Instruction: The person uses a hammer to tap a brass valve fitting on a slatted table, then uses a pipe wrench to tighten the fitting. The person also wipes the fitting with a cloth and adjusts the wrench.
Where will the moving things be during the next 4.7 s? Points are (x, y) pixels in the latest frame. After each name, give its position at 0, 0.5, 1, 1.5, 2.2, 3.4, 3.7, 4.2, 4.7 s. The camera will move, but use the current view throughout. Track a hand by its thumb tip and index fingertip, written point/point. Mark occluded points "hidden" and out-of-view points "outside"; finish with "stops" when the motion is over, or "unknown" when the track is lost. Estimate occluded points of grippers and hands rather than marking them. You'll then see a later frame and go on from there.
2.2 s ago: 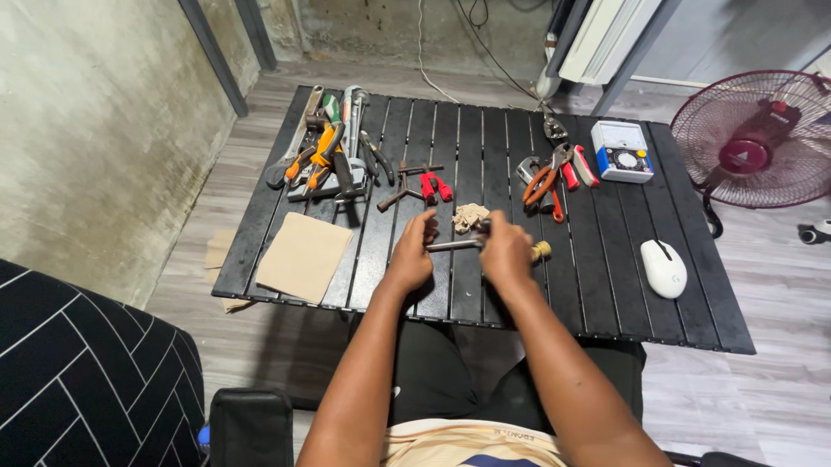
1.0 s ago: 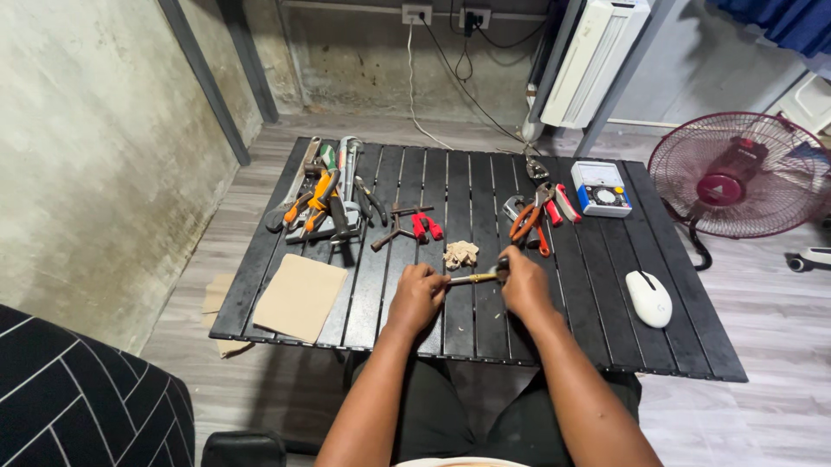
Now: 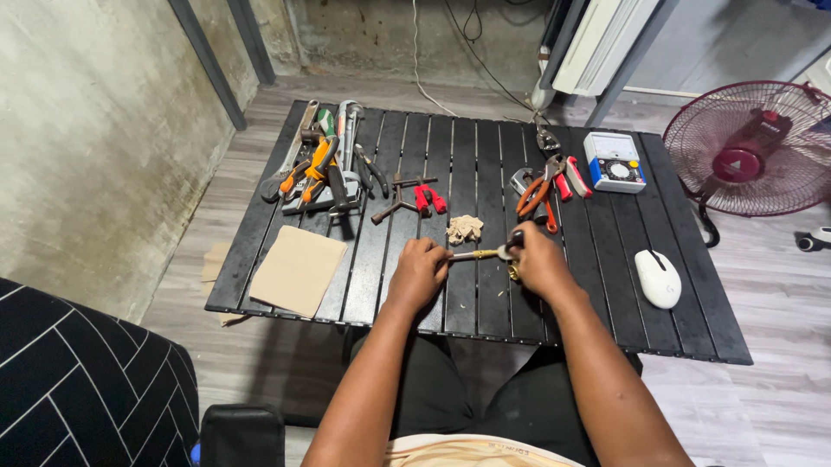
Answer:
small black-handled brush: (512, 244) (520, 232) (501, 238) (506, 234) (463, 246) (522, 262) (538, 252) (517, 265) (536, 252)
left hand: (447, 263)/(448, 255) (448, 264)/(448, 256) (448, 263)/(448, 254) (449, 262)/(448, 255) (448, 263)/(448, 245) (515, 279)/(510, 249) stops
right hand: (513, 248)/(518, 237) (512, 238)/(530, 228) (497, 242)/(511, 229) (499, 239)/(512, 228) (473, 254)/(473, 239) (524, 265)/(536, 254) (541, 258)/(542, 248) (538, 275)/(520, 257) (544, 262)/(539, 250)

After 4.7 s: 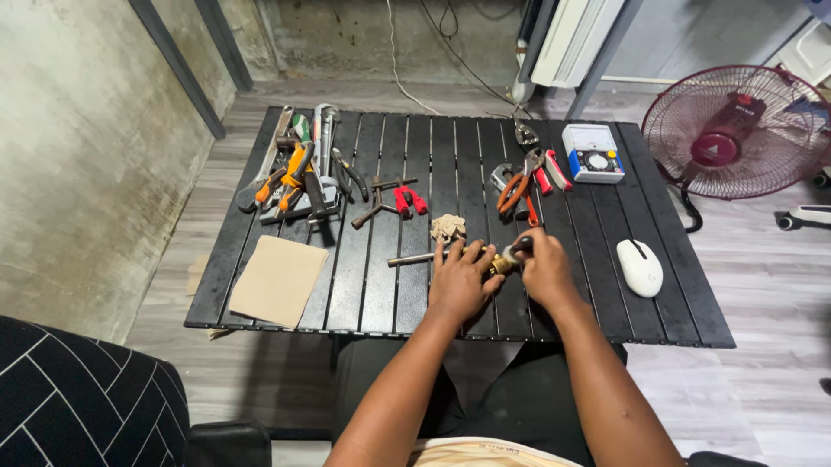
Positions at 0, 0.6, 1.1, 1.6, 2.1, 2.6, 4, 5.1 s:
small black-handled brush: (518, 246) (505, 243) (515, 233) (491, 240) (515, 242) (512, 269) (502, 259) (497, 250)
left hand: (501, 279)/(492, 246) (502, 275)/(491, 246) (505, 277)/(479, 230) (501, 275)/(479, 230) (503, 276)/(490, 239) (502, 281)/(496, 247) (501, 280)/(492, 246) (506, 281)/(478, 232)
right hand: (526, 256)/(521, 244) (503, 251)/(510, 234) (511, 239)/(521, 230) (491, 250)/(502, 240) (515, 248)/(516, 237) (522, 270)/(517, 258) (522, 266)/(508, 250) (501, 256)/(504, 242)

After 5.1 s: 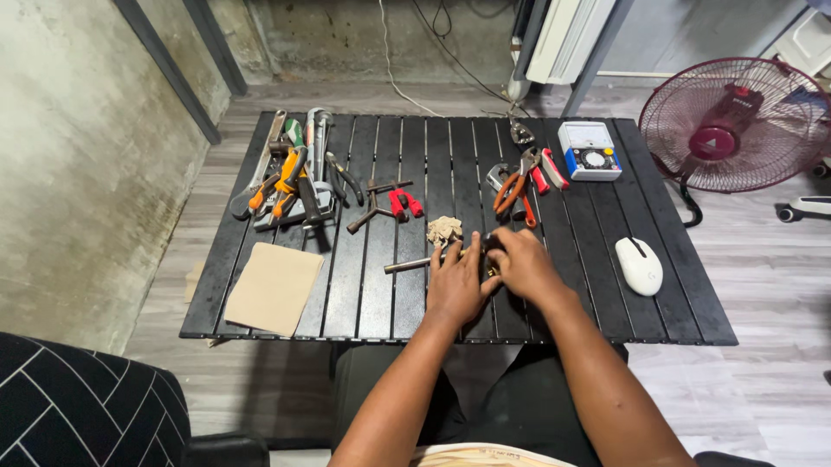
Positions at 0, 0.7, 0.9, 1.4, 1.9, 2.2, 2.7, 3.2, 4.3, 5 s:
brass torch fitting with steel tube: (453, 261) (454, 259) (454, 259) (458, 262) (445, 271) (442, 272) stops
small black-handled brush: (492, 246) (506, 253) (526, 252) (518, 261) (519, 254) (505, 250) (493, 247) (492, 251) (501, 245) (477, 229)
left hand: (502, 277)/(472, 230) (500, 276)/(489, 242) (500, 277)/(490, 247) (500, 278)/(492, 246) (488, 259)/(478, 254) (488, 257)/(474, 249) (486, 268)/(471, 239) (484, 270)/(470, 245) (487, 274)/(471, 253) (487, 273)/(469, 256)
right hand: (496, 253)/(499, 239) (503, 259)/(510, 245) (521, 253)/(526, 244) (514, 261)/(529, 257) (511, 253)/(523, 246) (500, 251)/(512, 240) (501, 250)/(503, 239) (515, 265)/(498, 245) (502, 248)/(509, 236) (476, 236)/(483, 225)

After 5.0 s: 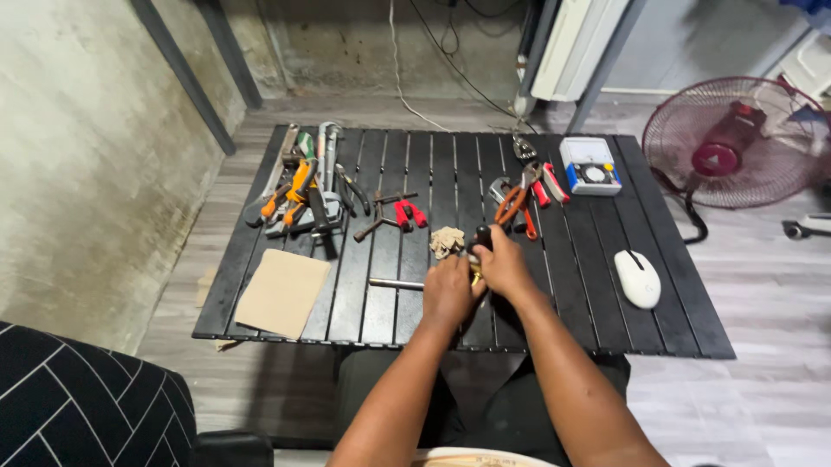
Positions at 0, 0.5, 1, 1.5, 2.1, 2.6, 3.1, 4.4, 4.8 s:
small black-handled brush: (480, 240) (483, 246) (486, 260) (482, 268) (488, 275) (492, 271) (501, 263) (496, 247) (484, 250)
left hand: (489, 282)/(472, 265) (488, 281)/(470, 263) (485, 280)/(469, 259) (479, 277)/(464, 245) (481, 282)/(457, 236) (482, 282)/(466, 244) (484, 284)/(472, 252) stops
right hand: (479, 247)/(487, 236) (481, 250)/(488, 238) (494, 264)/(491, 256) (494, 274)/(488, 262) (502, 287)/(488, 269) (506, 281)/(496, 267) (505, 267)/(508, 256) (495, 246)/(506, 235) (480, 255)/(489, 243)

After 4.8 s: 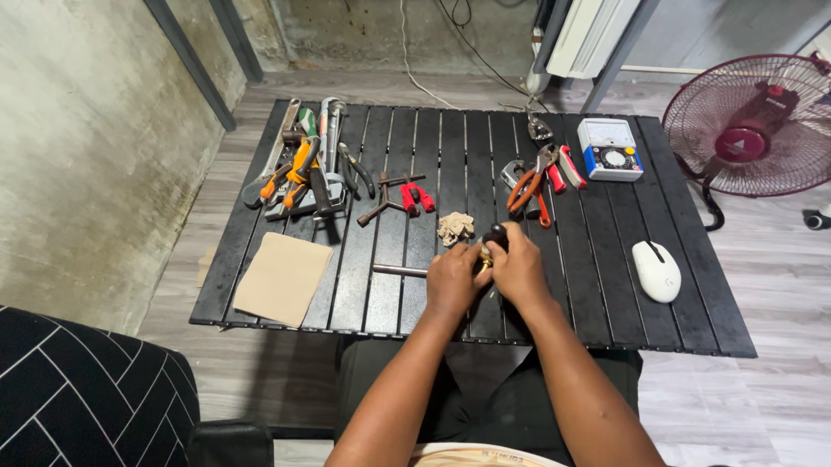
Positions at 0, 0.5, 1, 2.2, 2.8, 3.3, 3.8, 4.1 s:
small black-handled brush: (493, 239) (513, 253) (524, 247) (501, 242) (492, 253) (492, 251) (501, 235) (492, 233)
left hand: (491, 273)/(481, 244) (495, 272)/(481, 245) (494, 273)/(481, 246) (491, 275)/(469, 228) stops
right hand: (490, 243)/(499, 231) (513, 255)/(522, 246) (515, 250)/(540, 239) (512, 256)/(503, 238) (511, 265)/(497, 248) (505, 256)/(500, 244) (498, 238)/(513, 224) (492, 234)/(504, 228)

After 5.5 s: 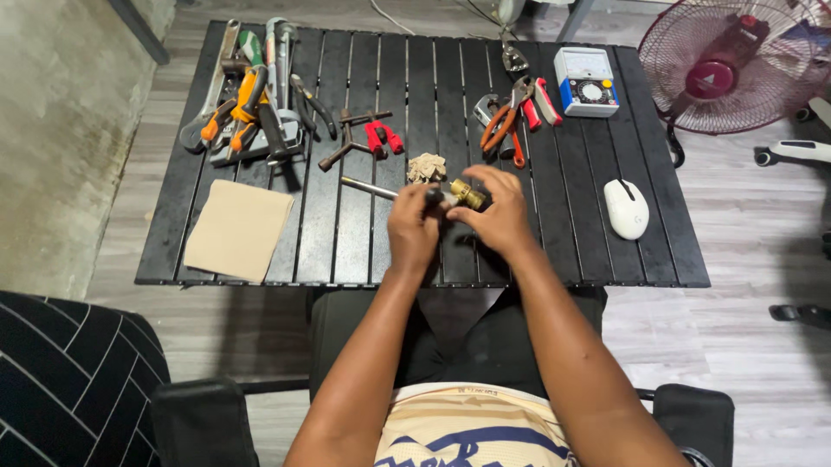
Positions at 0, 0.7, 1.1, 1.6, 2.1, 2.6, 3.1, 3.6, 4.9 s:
small black-handled brush: (438, 198) (430, 205) (392, 206) (377, 186) (340, 170) (349, 183) (348, 182) (354, 179) (387, 180)
left hand: (440, 205)/(436, 186) (431, 209)/(431, 199) (390, 211)/(396, 195) (377, 189)/(378, 180) (344, 177)/(345, 168) (349, 187)/(352, 178) (347, 183)/(343, 176) (352, 183)/(351, 176) (376, 184)/(380, 182)
right hand: (457, 214)/(470, 178) (459, 215)/(463, 192) stops

